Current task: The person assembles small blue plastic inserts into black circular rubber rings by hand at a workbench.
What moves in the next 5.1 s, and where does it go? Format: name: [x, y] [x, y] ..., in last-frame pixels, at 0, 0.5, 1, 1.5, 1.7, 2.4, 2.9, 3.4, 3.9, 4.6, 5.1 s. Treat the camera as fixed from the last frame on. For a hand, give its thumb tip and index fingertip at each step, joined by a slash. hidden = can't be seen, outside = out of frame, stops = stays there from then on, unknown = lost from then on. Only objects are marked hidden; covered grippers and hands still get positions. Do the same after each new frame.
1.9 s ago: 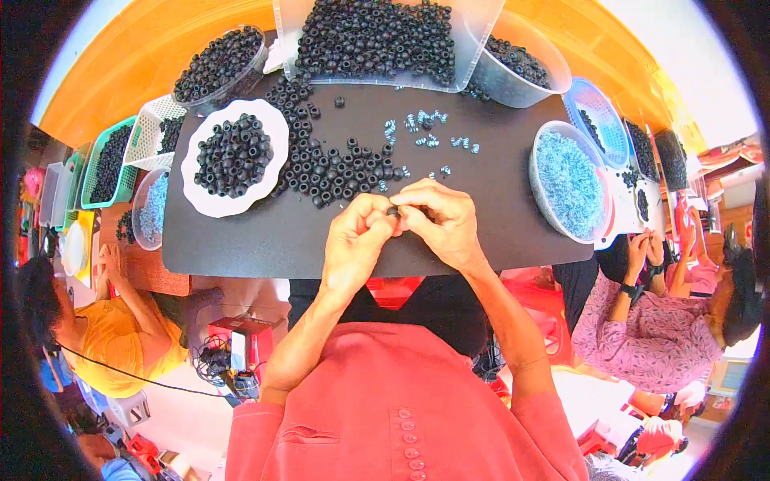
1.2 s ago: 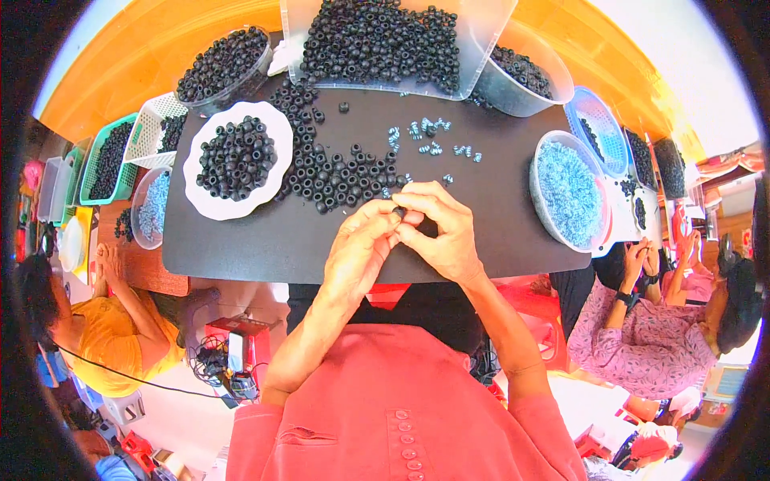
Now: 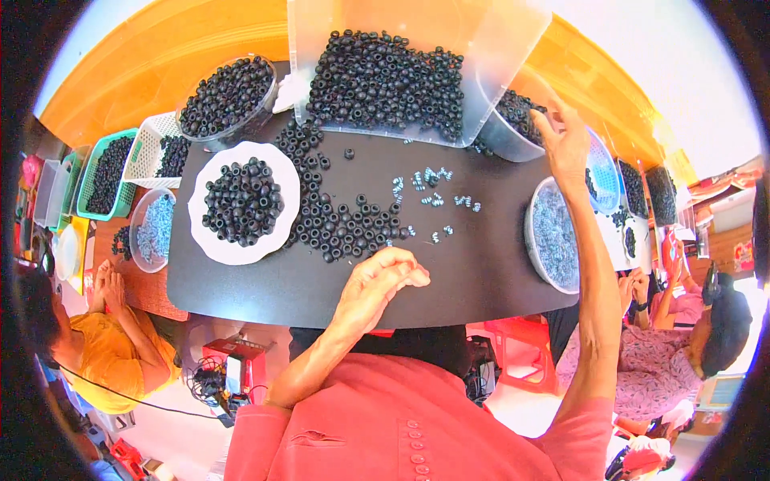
black rubber ring: hidden hidden hidden hidden hidden [394, 224] [397, 255] [400, 274] [400, 274] [394, 270] [393, 273]
handful of black rubber rings: hidden [365, 109] [357, 150] stops
left hand: [403, 269]/[415, 267] [407, 282]/[420, 283] [405, 282]/[416, 285] [402, 279]/[413, 281] [402, 279]/[413, 281] [375, 256]/[382, 253] [388, 254]/[392, 243] [396, 277]/[402, 272] [395, 279]/[402, 270] [388, 274]/[394, 265] [389, 278]/[396, 268]
right hand: [536, 121]/[540, 114] [386, 105]/[363, 95] [375, 126]/[353, 126] [383, 167]/[374, 159] [385, 177]/[376, 170] [399, 233]/[397, 219] [405, 264]/[406, 249] [409, 196]/[403, 188] [411, 180]/[408, 175] [417, 214]/[414, 207] [429, 232]/[423, 223]

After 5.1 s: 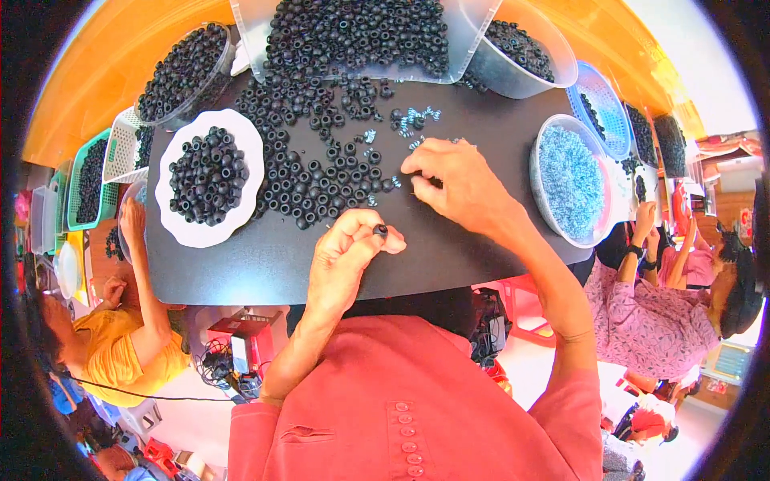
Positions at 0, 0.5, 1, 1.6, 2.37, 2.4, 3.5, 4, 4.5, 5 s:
right hand: [421, 180]/[412, 170] [404, 194]/[401, 189] [385, 223]/[384, 217] [369, 143]/[363, 130] [392, 225]/[380, 218] [392, 225]/[380, 219] [386, 228]/[386, 217] [387, 229]/[381, 213] [386, 234]/[383, 212] [384, 231]/[380, 207]

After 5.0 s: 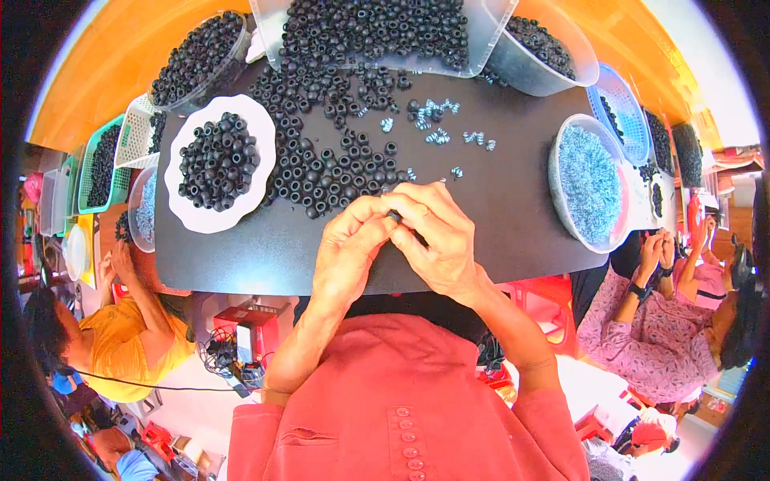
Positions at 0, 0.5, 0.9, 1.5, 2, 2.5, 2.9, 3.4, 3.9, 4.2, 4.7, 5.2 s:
black rubber ring: hidden hidden hidden hidden hidden [374, 195] [401, 216] [405, 224] stops
left hand: [383, 219]/[393, 210] [389, 221]/[404, 218] [395, 226]/[408, 226] [397, 228]/[408, 227] [395, 227]/[407, 224] [364, 210]/[371, 191] [395, 227]/[397, 209] [401, 228]/[399, 221] [404, 234]/[404, 225] stops
right hand: [394, 226]/[391, 201] [522, 40]/[527, 21] [362, 148]/[350, 137] [381, 146]/[369, 135] [337, 147]/[326, 138] [384, 197]/[376, 182] [413, 227]/[411, 217] [420, 229]/[416, 218] [448, 177]/[439, 165] [478, 170]/[477, 154] [451, 157]/[449, 147] [445, 135]/[444, 130]

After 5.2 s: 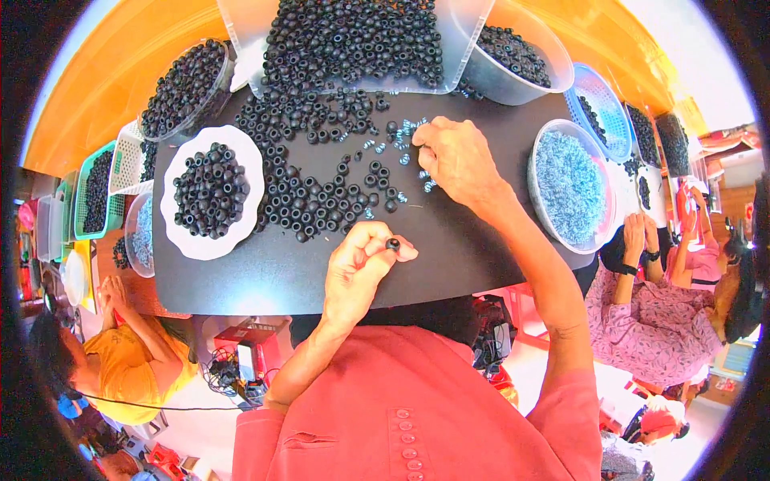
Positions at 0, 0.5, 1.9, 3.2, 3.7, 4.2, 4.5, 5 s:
black rubber ring: [392, 244] [385, 236] [379, 235] [388, 235] [388, 239] [391, 239] [390, 238] hidden
left hand: [390, 253]/[389, 245] [383, 243]/[382, 228] [380, 243]/[381, 228] [387, 244]/[387, 234] [385, 246]/[390, 230] [385, 244]/[393, 230] [377, 241]/[388, 235] [392, 244]/[403, 240]
right hand: [424, 150]/[423, 145] [393, 235]/[390, 226] [389, 224]/[379, 216] [400, 237]/[395, 225] [396, 251]/[391, 227] [392, 248]/[388, 226] [388, 247]/[386, 225] [472, 81]/[473, 66]

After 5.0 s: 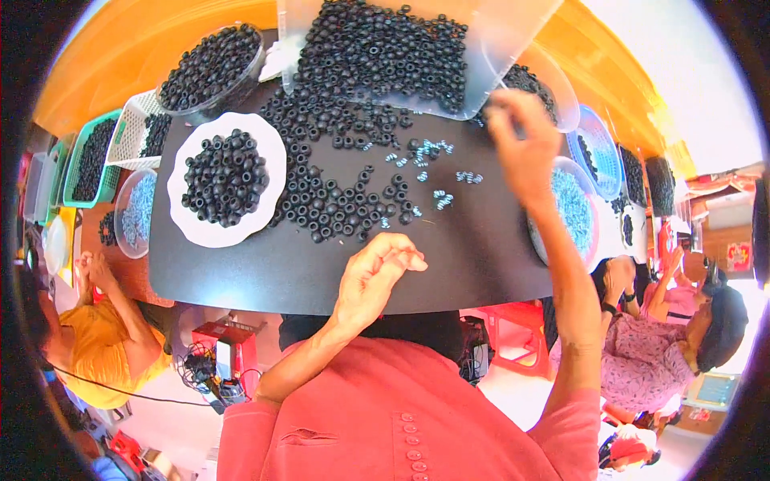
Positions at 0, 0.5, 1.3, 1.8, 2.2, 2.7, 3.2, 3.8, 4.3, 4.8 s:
black rubber ring: hidden hidden [396, 246] [401, 254] [403, 257] [402, 255] [409, 266] [411, 271] [408, 266] [414, 278]
left hand: [403, 256]/[412, 254] [409, 261]/[415, 257] [388, 245]/[395, 242] [396, 258]/[401, 250] [399, 263]/[404, 257] [398, 262]/[401, 253] [405, 276]/[409, 267] [408, 276]/[406, 270] [404, 270]/[408, 267] [409, 288]/[411, 271]
right hand: [493, 115]/[497, 101] [388, 156]/[380, 138] [408, 255]/[405, 239] [416, 260]/[418, 251] [416, 260]/[418, 254] [410, 264]/[414, 252] [421, 275]/[426, 267] [413, 279]/[424, 268] [409, 280]/[418, 266] [422, 285]/[425, 276]

